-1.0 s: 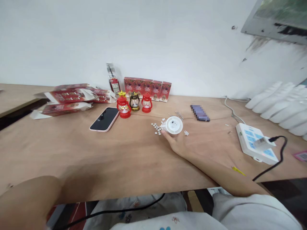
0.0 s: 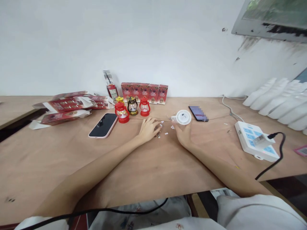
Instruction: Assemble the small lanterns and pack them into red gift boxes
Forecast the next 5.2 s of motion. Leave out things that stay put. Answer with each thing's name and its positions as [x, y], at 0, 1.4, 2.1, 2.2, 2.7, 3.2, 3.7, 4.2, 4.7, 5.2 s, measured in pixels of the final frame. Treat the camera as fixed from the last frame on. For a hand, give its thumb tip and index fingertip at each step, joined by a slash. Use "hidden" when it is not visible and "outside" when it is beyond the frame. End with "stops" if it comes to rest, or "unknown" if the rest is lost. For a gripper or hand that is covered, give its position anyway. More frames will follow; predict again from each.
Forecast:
small white lantern: [183, 118] [163, 137] [164, 134] [164, 134] [164, 133] [164, 132] [166, 132] [164, 135] [164, 133] [170, 123]
left hand: [161, 127]/[162, 124] [166, 131]/[165, 133] [164, 129]/[164, 129] [165, 128]/[165, 129] [164, 128]/[164, 130] [165, 129]/[164, 129] [165, 129]/[164, 129] [166, 130]/[164, 132] [163, 131]/[162, 132] [160, 123]/[161, 114]
right hand: [173, 122]/[182, 115] [160, 140]/[164, 128] [159, 138]/[165, 127] [160, 138]/[165, 126] [160, 138]/[164, 127] [161, 138]/[165, 127] [160, 138]/[165, 127] [159, 141]/[163, 129] [159, 139]/[164, 128] [164, 129]/[171, 120]

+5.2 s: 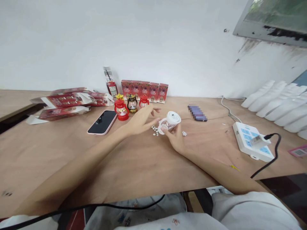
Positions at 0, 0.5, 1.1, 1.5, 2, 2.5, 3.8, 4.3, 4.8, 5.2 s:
small white lantern: [169, 122] [198, 111] [191, 111] [186, 111] [163, 124] [152, 136] [149, 141] [148, 143] stops
thin wire lantern handle: hidden hidden hidden hidden [141, 111] [132, 131] [132, 133] [132, 134] [133, 134] [132, 142]
left hand: [159, 121]/[161, 112] [182, 120]/[179, 118] [178, 113]/[175, 113] [178, 113]/[175, 111] [140, 108]/[139, 110] [129, 125]/[127, 135] [130, 127]/[129, 137] [133, 127]/[130, 137] [133, 131]/[129, 139] [137, 132]/[132, 141]
right hand: [163, 128]/[171, 119] [199, 107]/[209, 108] unknown

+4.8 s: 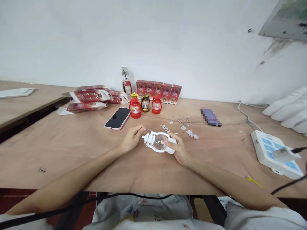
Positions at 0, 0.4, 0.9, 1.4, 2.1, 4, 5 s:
small white lantern: [159, 142] [160, 143] [160, 143] [160, 144] [160, 144] [163, 136] [163, 136]
red gift box: [89, 96] [89, 96] [89, 96] [89, 96] [89, 96] hidden [149, 73]
thin wire lantern handle: [145, 132] [144, 138] [143, 141] [142, 140] [145, 133] hidden hidden
right hand: [163, 141]/[164, 141] [165, 141]/[166, 142] [166, 140]/[166, 142] [165, 141]/[166, 142] [165, 142]/[166, 143] [167, 145]/[175, 125] [168, 80]/[164, 71]

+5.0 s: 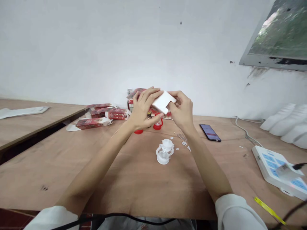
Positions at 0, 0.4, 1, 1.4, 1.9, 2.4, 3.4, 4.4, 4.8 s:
red gift box: [154, 101] [154, 104] [152, 107] [152, 105] [153, 111] [152, 109] [152, 108] [153, 112] [153, 99]
left hand: [164, 113]/[164, 92] [163, 121]/[161, 95] [159, 122]/[162, 106] [157, 121]/[158, 104] [160, 124]/[165, 114] [161, 123]/[169, 118] [159, 113]/[155, 103] [162, 121]/[157, 109] [155, 103]/[149, 89]
right hand: [169, 103]/[165, 96] [168, 102]/[162, 104] [157, 107]/[160, 100] [163, 109]/[162, 100] [160, 105]/[159, 101] [164, 105]/[162, 104] [165, 102]/[161, 100] [154, 115]/[158, 103] [156, 110]/[158, 105]

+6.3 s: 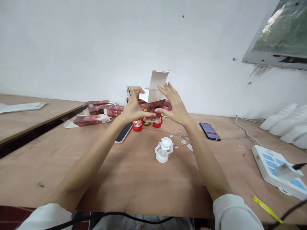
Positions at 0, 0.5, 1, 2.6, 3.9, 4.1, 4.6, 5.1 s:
small white lantern: [164, 149] [164, 149] [164, 149] hidden [145, 110] [145, 112] [144, 115] [142, 111]
red gift box: [153, 102] [155, 105] [167, 101] [159, 130] [152, 132] stops
left hand: [157, 117]/[146, 91] [159, 116]/[144, 97] [160, 109]/[149, 93] unknown
right hand: [155, 109]/[157, 86] [154, 110]/[159, 86] [162, 101]/[171, 82] [154, 134]/[145, 105] [153, 129]/[145, 104] stops

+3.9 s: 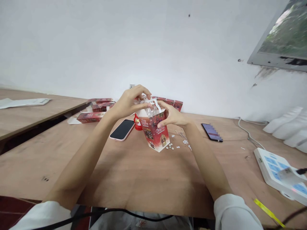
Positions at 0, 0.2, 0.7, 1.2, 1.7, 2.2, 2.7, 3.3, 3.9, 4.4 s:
red gift box: [155, 130] [155, 131] [155, 131] [155, 131] [155, 131] [159, 105] [159, 106] [168, 122] stops
left hand: [153, 106]/[149, 100] [152, 112]/[151, 105] [152, 109]/[153, 107] [150, 116]/[147, 105] [149, 116]/[156, 109] [156, 109]/[152, 82] [158, 117]/[152, 87] [165, 134]/[169, 114] [164, 131]/[169, 106] [165, 130]/[169, 106]
right hand: [156, 128]/[149, 103] [156, 129]/[149, 105] [155, 129]/[149, 105] [155, 129]/[148, 105] [154, 130]/[148, 105] [155, 108]/[173, 82] unknown

